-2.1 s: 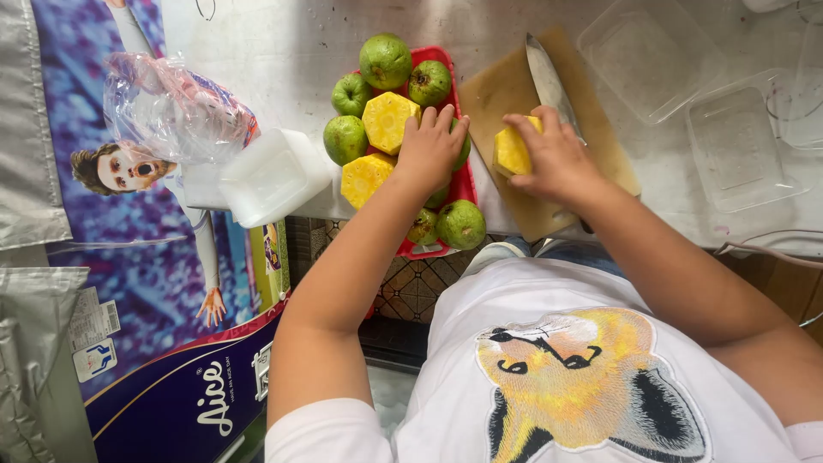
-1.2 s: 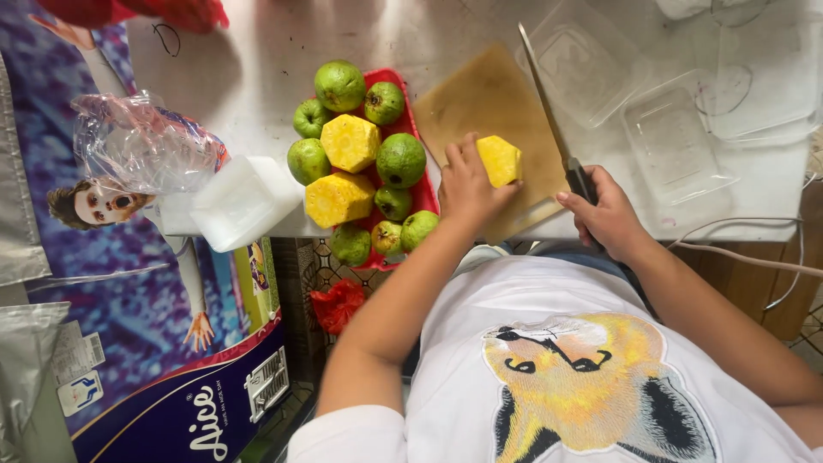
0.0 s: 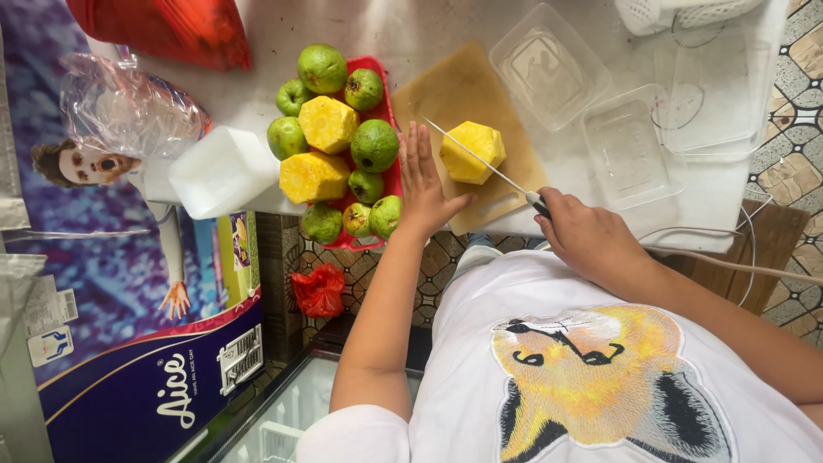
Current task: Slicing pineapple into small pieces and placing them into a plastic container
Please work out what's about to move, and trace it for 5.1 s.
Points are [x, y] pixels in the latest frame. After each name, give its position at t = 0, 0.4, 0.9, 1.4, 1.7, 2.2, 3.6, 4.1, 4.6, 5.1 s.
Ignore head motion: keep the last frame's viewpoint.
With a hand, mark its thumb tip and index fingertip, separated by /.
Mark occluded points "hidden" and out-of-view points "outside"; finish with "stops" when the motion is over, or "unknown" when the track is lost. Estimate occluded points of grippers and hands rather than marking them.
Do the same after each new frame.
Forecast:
kitchen knife with black handle: [495, 171] [500, 178] [493, 172] [485, 163] [482, 161] [492, 163] [559, 233] [555, 210] [553, 146] [585, 141]
peeled pineapple piece: [472, 152] [472, 152] [472, 152] [472, 152] [472, 152] [472, 152] [471, 156] [430, 162] stops
peeled pineapple half: hidden hidden hidden hidden hidden hidden [483, 139] [483, 139] [495, 149] [470, 111]
left hand: [472, 196]/[422, 125] [470, 194]/[439, 118] [471, 198]/[437, 117] [472, 194]/[437, 113] [465, 195]/[436, 113] [441, 176]/[440, 122] [500, 178]/[458, 116] [483, 182]/[447, 119] [476, 163]/[511, 136] [460, 121]/[472, 89]
right hand: [543, 216]/[545, 198] [542, 225]/[548, 206] [540, 217]/[546, 213] [537, 203]/[537, 204] [531, 203]/[528, 203] [537, 202]/[534, 196] [592, 278]/[604, 267] [570, 263]/[579, 251] [550, 212]/[558, 212] [565, 215]/[571, 216]

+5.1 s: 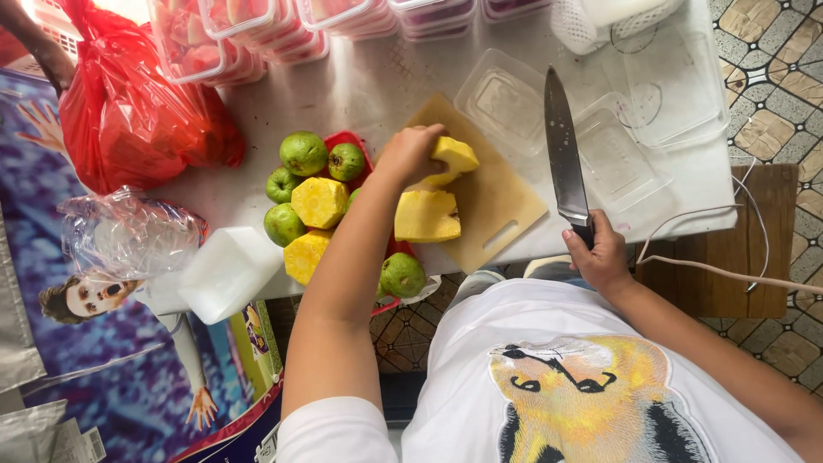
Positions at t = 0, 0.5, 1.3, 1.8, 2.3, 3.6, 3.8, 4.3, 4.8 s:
kitchen knife with black handle: [566, 161] [535, 164] [517, 176] [524, 182] [521, 190] [505, 212] [513, 215] [500, 206] [501, 208]
peeled pineapple piece: [427, 216] [427, 216] [423, 214] [425, 212] [435, 207] [460, 196] stops
peeled pineapple half: [450, 158] [425, 140] [411, 146] stops
left hand: [443, 169]/[446, 138] [424, 166]/[414, 120] [437, 215]/[414, 248] [425, 202]/[413, 228] [445, 199]/[412, 216] [474, 204]/[440, 192] [474, 204]/[443, 191] [473, 202]/[439, 191] [474, 213]/[439, 176]
right hand: [568, 232]/[574, 232] [556, 225]/[562, 220] [548, 230]/[553, 223] [558, 235]/[564, 225] [562, 237]/[566, 227] [572, 247]/[581, 239] [579, 256]/[603, 246] [565, 240]/[586, 229] [558, 221]/[569, 225]

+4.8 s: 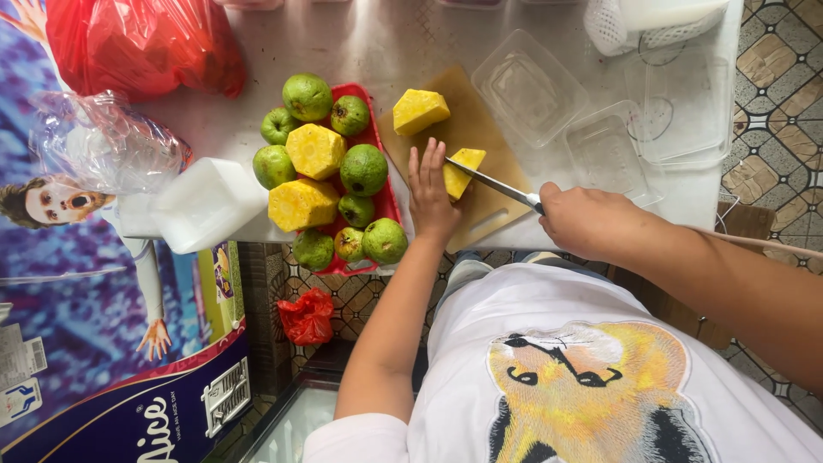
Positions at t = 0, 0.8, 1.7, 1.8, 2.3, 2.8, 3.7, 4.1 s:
kitchen knife with black handle: [498, 186] [487, 180] [483, 189] [481, 191] [500, 198] [560, 216] [536, 218] [534, 215]
peeled pineapple piece: [462, 171] [458, 168] [465, 154] [463, 156] [443, 190] [462, 182] [468, 196] [469, 193]
peeled pineapple wedge: hidden hidden hidden hidden [446, 160] [444, 159] [429, 148] [429, 148]
left hand: [469, 190]/[442, 145] [453, 204]/[439, 146] [477, 177]/[479, 143] [475, 178]/[477, 144] [441, 169]/[428, 143] [435, 169]/[417, 161] [478, 210]/[453, 193] [476, 206]/[453, 202]
right hand: [551, 210]/[560, 216] [537, 199]/[537, 198] [515, 212]/[519, 205] [513, 214]/[516, 209] [550, 228]/[554, 219] [596, 259]/[615, 251] [580, 258]/[591, 238] [580, 258]/[596, 246]

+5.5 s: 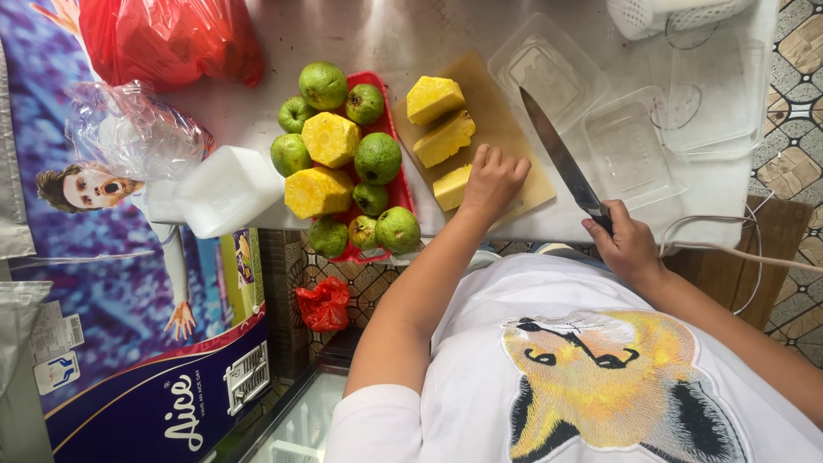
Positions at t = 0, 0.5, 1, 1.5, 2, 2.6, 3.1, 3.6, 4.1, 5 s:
kitchen knife with black handle: [567, 165] [566, 148] [564, 146] [593, 138] [674, 128] [711, 126] [667, 138] [654, 177] [652, 199] [640, 199]
peeled pineapple piece: [453, 188] [453, 188] [467, 179] [476, 181] [492, 182] [579, 158] [623, 175] [647, 164] [654, 164] [615, 172]
left hand: [519, 167]/[515, 175] [409, 187]/[397, 180] [470, 195]/[452, 172] [477, 211]/[458, 167] [473, 202]/[470, 171] [550, 157]/[561, 156] [592, 178]/[587, 163] [627, 184]/[591, 158] [622, 183]/[603, 168] [594, 192]/[570, 178]
right hand: [590, 219]/[600, 213] [582, 209]/[595, 205] [580, 206]/[592, 203] [602, 204]/[613, 202] [652, 198]/[665, 200] [702, 198]/[716, 192] [687, 199]/[698, 174] [694, 230]/[707, 215] [697, 253]/[714, 239] [692, 252]/[696, 247]

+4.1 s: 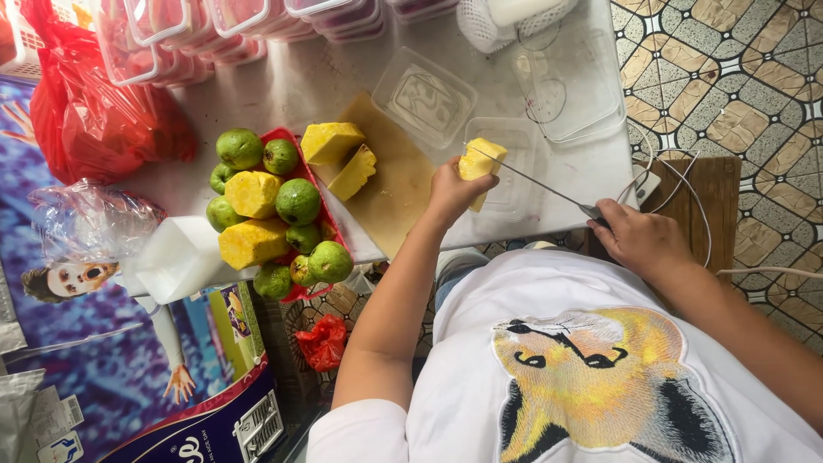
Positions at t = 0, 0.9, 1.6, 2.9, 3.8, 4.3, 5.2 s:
kitchen knife with black handle: [543, 186] [521, 190] [511, 181] [522, 185] [513, 184] [530, 177] [503, 188]
peeled pineapple piece: [480, 163] [471, 174] [482, 177] [480, 174] [487, 177] [483, 193] [483, 185]
left hand: [493, 180]/[482, 169] [485, 192]/[466, 183] [496, 192]/[475, 184] [496, 191]/[479, 180] [506, 191]/[486, 188] [499, 207]/[486, 191] [499, 196]/[485, 190]
right hand: [593, 229]/[606, 212] [573, 230]/[583, 224] [558, 220]/[570, 216] [578, 230]/[588, 218] [558, 225]/[574, 221] [576, 223]/[589, 215] [556, 234]/[568, 225]

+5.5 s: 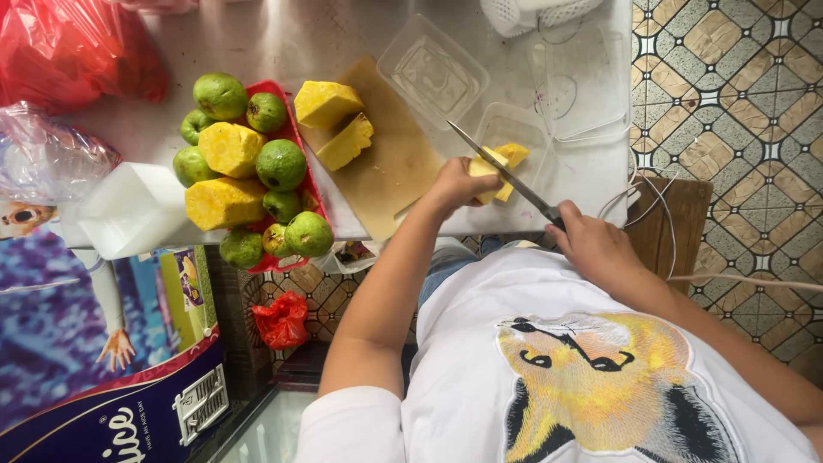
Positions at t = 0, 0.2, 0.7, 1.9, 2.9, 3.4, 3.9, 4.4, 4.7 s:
left hand: [504, 181]/[488, 177] [492, 173]/[473, 171] [509, 182]/[488, 181] [500, 180]/[488, 164] [506, 179]/[500, 179] [506, 186]/[502, 180] [501, 183]/[495, 157] [509, 186]/[503, 157] [507, 182]/[501, 160]
right hand: [552, 229]/[565, 223] [558, 233]/[571, 229] [556, 231]/[568, 225] [569, 238]/[581, 227] [548, 228]/[560, 222] [554, 212]/[562, 207] [564, 231]/[575, 220] [563, 234]/[573, 224] [554, 232]/[567, 225]

